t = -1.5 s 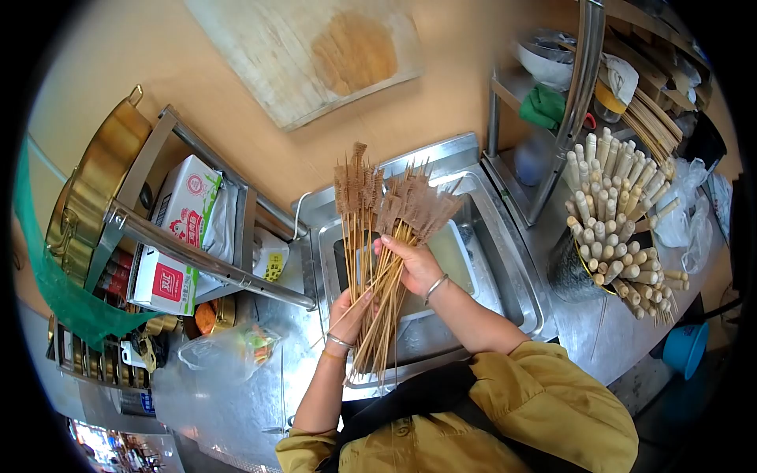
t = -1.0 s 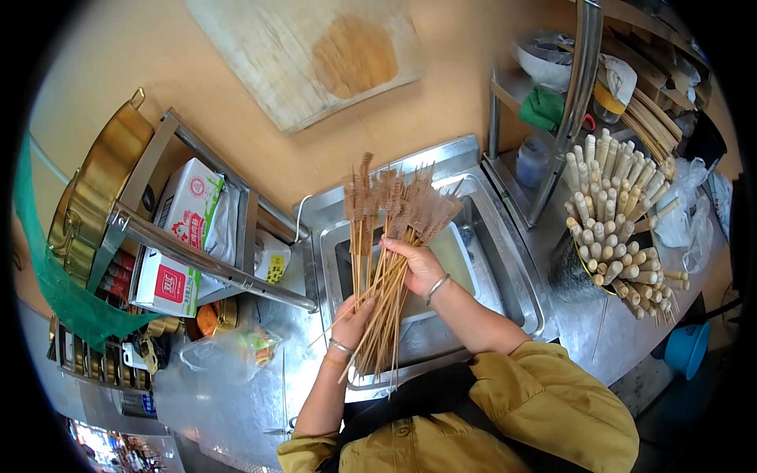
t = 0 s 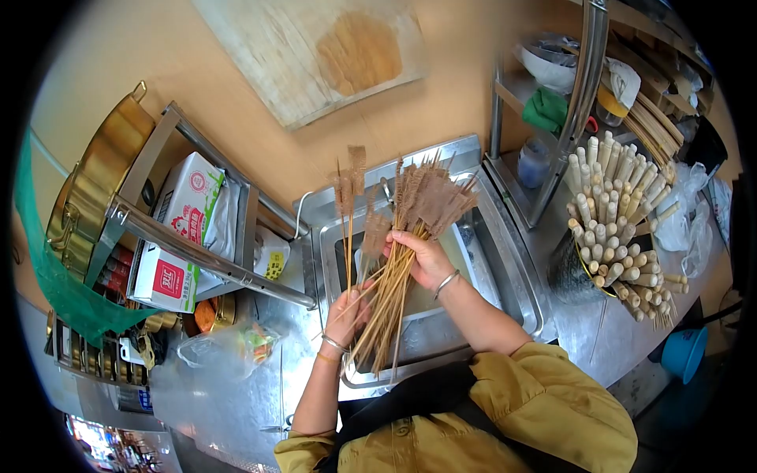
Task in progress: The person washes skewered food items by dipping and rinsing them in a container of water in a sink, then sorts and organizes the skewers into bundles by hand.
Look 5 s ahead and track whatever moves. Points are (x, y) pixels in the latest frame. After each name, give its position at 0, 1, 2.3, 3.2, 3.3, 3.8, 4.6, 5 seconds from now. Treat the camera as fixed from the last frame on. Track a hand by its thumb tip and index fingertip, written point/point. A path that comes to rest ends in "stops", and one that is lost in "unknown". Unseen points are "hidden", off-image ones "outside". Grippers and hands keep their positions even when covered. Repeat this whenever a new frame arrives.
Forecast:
large bundle of tripe skewers: (405, 254) (405, 250) (421, 250) (412, 252) (407, 255) (388, 255) (404, 241) (428, 299)
left hand: (360, 291)/(373, 287) (362, 256)/(365, 257) (350, 277)/(352, 280) (393, 292)/(388, 286) (365, 251)/(361, 240) (372, 178)/(368, 162) (398, 275)/(384, 249) (434, 300)/(441, 307)
right hand: (396, 233)/(391, 233) (395, 236)/(395, 234) (412, 236)/(413, 230) (402, 258)/(397, 246) (397, 263)/(393, 250) (375, 275)/(373, 263) (393, 215)/(391, 216) (418, 262)/(418, 265)

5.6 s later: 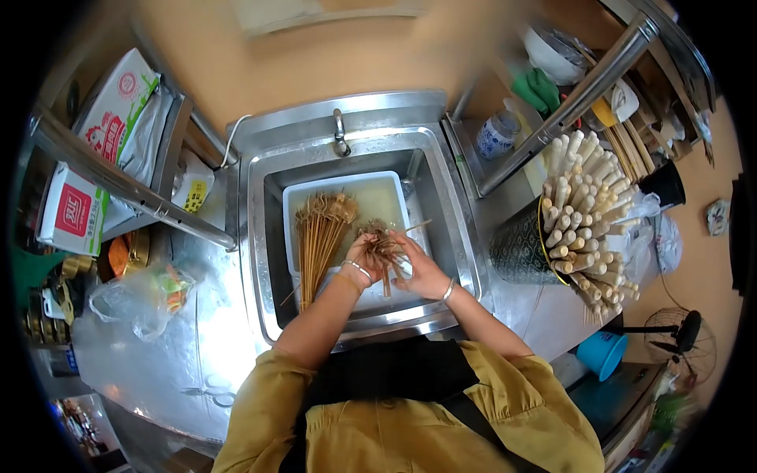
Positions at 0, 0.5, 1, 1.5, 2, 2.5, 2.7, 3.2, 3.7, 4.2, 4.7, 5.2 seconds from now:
large bundle of tripe skewers: (382, 248) (367, 208) (377, 194) (370, 208) (379, 210) (383, 226) (385, 228) (399, 237) (367, 243) (298, 227) (281, 202) (284, 226)
left hand: (376, 233)/(381, 234) (361, 212)/(380, 220) (391, 209)/(374, 183) (396, 210)/(377, 183) (401, 206)/(398, 198) (396, 229)/(393, 223) (400, 232)/(394, 228) (421, 252)/(414, 248) (408, 316)/(416, 307) (345, 349)/(394, 337) (318, 279)/(328, 241) (325, 286)/(325, 277)
right hand: (390, 276)/(394, 231) (353, 219)/(358, 190) (363, 206)/(379, 165) (358, 201)/(357, 170) (380, 175)/(378, 170) (415, 243)/(427, 234) (406, 254)/(407, 252) (441, 279)/(434, 273) (370, 265)/(367, 284) (313, 285)/(307, 272) (292, 294)/(287, 260) (420, 90)/(401, 72)

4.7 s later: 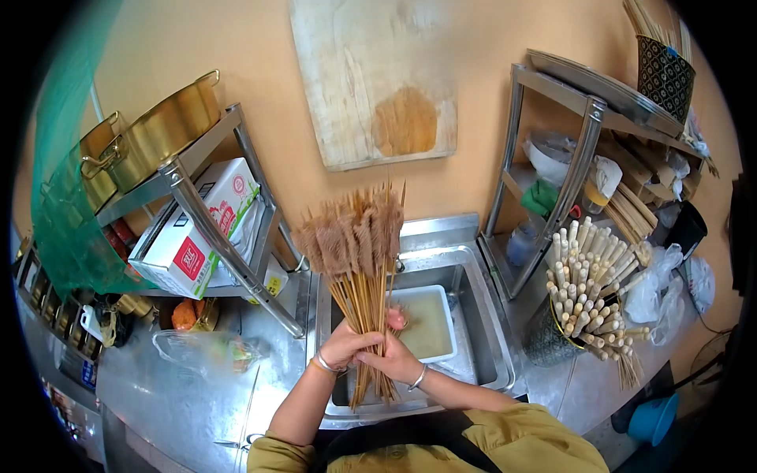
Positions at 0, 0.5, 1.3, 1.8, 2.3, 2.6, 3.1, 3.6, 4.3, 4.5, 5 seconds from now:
large bundle of tripe skewers: (361, 290) (361, 306) (367, 307) (375, 318) (370, 283) (349, 257) (378, 257) (375, 264) (372, 277) (372, 276) (382, 283)
left hand: (383, 335)/(390, 317) (385, 347)/(385, 343) (392, 344)/(388, 342) (392, 351)/(387, 344) (387, 323)/(382, 321) (384, 273)/(381, 269) (422, 287)/(406, 281) (412, 281)/(405, 281) (412, 305)/(401, 289) (411, 310)/(402, 298) (412, 318)/(407, 322)
right hand: (360, 353)/(359, 331) (440, 223)/(432, 212) (335, 198)/(322, 180) (347, 228)/(340, 231) (363, 208)/(354, 164) (381, 345)/(385, 317) (415, 331)/(421, 317) (404, 346)/(408, 326) (396, 285)/(404, 282) (397, 282)/(403, 281) (418, 255)/(426, 243)

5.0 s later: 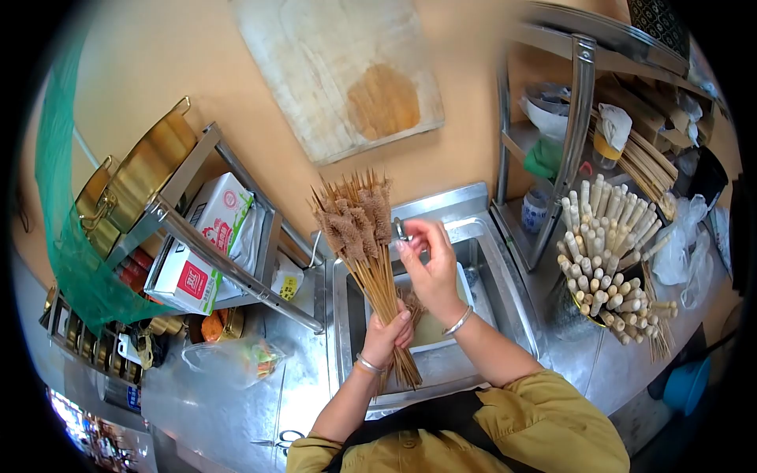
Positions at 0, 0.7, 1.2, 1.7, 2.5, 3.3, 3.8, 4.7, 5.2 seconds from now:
large bundle of tripe skewers: (373, 278) (368, 275) (384, 287) (363, 272) (351, 313) (303, 465) outside outside outside
small bundle of tripe skewers: (659, 341) (659, 341) (659, 341) (659, 341) (659, 341) (659, 341) (653, 297) (670, 351) (487, 398)
left hand: (408, 311)/(404, 315) (393, 312)/(389, 315) (407, 329)/(405, 328) (395, 307)/(391, 305) (389, 333)/(386, 347) outside outside outside outside
right hand: (398, 248)/(406, 232) (408, 252)/(407, 236) (397, 238)/(395, 225) (401, 320)/(398, 298) (397, 386)/(396, 373) (622, 363)/(628, 350) (654, 314)/(658, 307) (670, 377)/(674, 373) (488, 405)/(495, 402)

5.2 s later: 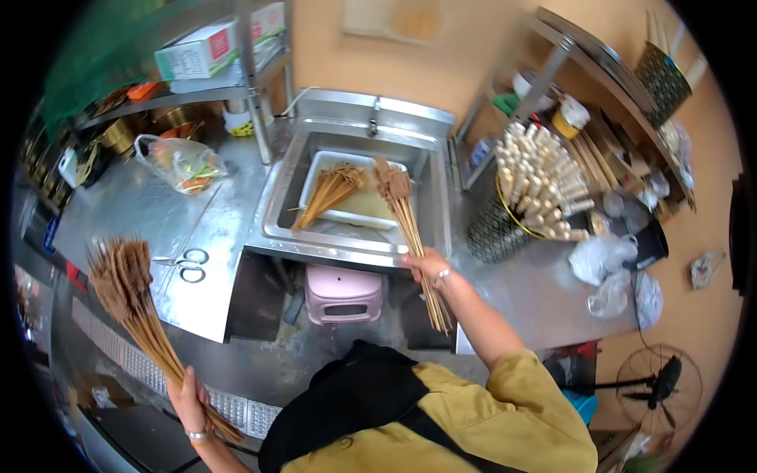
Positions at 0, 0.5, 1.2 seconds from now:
large bundle of tripe skewers: (151, 337) (113, 428) (102, 435)
small bundle of tripe skewers: (409, 231) (383, 197) (313, 212)
left hand: (188, 368)/(186, 372) (173, 449)/(172, 454) (120, 441)/(122, 445)
right hand: (402, 258)/(408, 260) (381, 224)/(386, 217) (263, 205)/(260, 196)

